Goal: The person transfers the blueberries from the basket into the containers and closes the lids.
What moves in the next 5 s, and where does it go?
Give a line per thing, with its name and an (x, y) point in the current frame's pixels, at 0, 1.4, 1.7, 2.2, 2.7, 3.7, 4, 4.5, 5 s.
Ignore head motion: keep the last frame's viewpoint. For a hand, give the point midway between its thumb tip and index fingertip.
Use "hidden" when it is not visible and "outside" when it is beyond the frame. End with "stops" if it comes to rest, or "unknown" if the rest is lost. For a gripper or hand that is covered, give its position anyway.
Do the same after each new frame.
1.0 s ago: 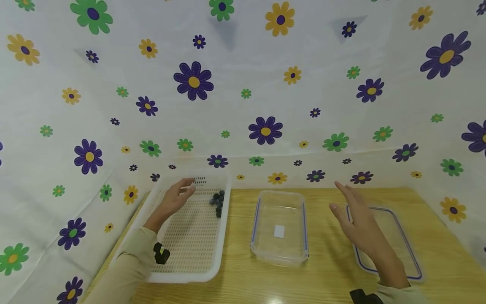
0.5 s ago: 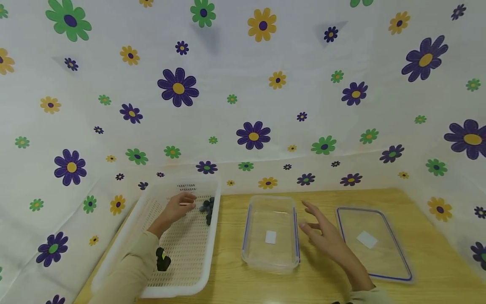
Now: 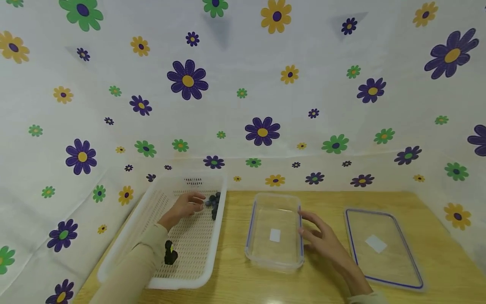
blueberry: (207, 203) (206, 187) (212, 185) (229, 191) (257, 199) (270, 213) (271, 231) stops
left hand: (206, 202) (209, 186) (213, 185) (231, 191) (258, 199) (271, 210) (272, 211) (255, 196) (211, 186)

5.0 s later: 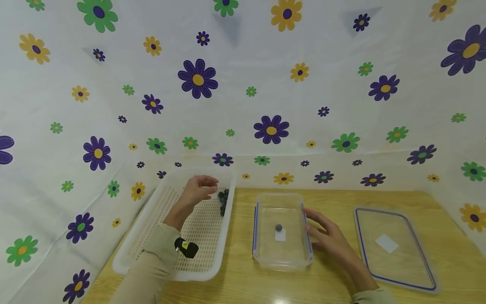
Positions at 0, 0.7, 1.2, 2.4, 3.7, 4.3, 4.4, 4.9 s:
blueberry: hidden hidden (218, 204) (269, 201) (295, 235) stops
left hand: (219, 184) (226, 212) (222, 200) (272, 199) (289, 214) (232, 180) (219, 174) (203, 188)

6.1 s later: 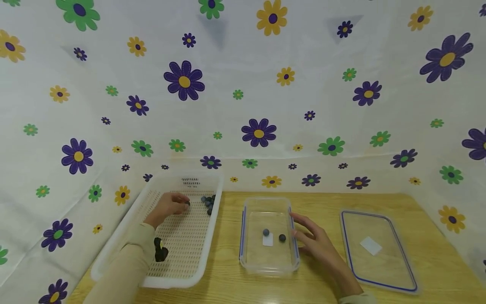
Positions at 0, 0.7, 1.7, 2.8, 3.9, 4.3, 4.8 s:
blueberry: (187, 203) (195, 184) (243, 204) (270, 222) (285, 251) stops
left hand: (193, 202) (198, 183) (245, 203) (272, 220) (259, 212) (219, 192) (208, 194)

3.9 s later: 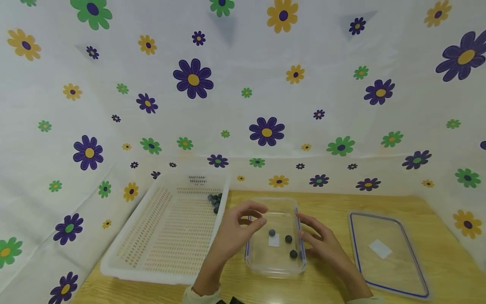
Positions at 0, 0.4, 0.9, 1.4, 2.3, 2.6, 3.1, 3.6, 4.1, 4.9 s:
blueberry: hidden hidden hidden hidden (213, 209) (211, 202) (221, 178) (241, 181) (264, 204) (278, 224)
left hand: (266, 212) (226, 191) (215, 193) (217, 205) (216, 207) (215, 198) (222, 178) (241, 181) (266, 203) (279, 221)

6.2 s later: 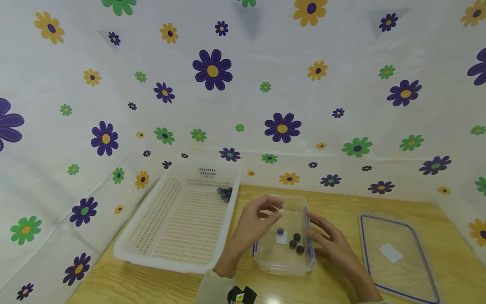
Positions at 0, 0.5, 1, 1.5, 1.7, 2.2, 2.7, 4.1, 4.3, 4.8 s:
blueberry: hidden hidden hidden hidden hidden (226, 195) (226, 187) (278, 224) (279, 227) (291, 248)
left hand: (282, 206) (234, 177) (229, 189) (229, 199) (230, 200) (230, 197) (231, 186) (281, 222) (282, 224) (284, 226)

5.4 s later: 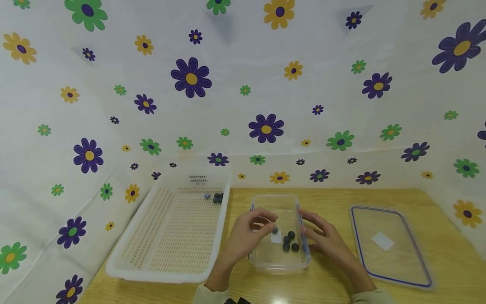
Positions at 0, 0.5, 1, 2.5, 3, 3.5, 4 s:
blueberry: (207, 196) (207, 196) (207, 196) (207, 195) (214, 177) (225, 175) (248, 191)
left hand: (276, 219) (229, 177) (211, 178) (210, 192) (217, 174) (228, 173) (251, 190)

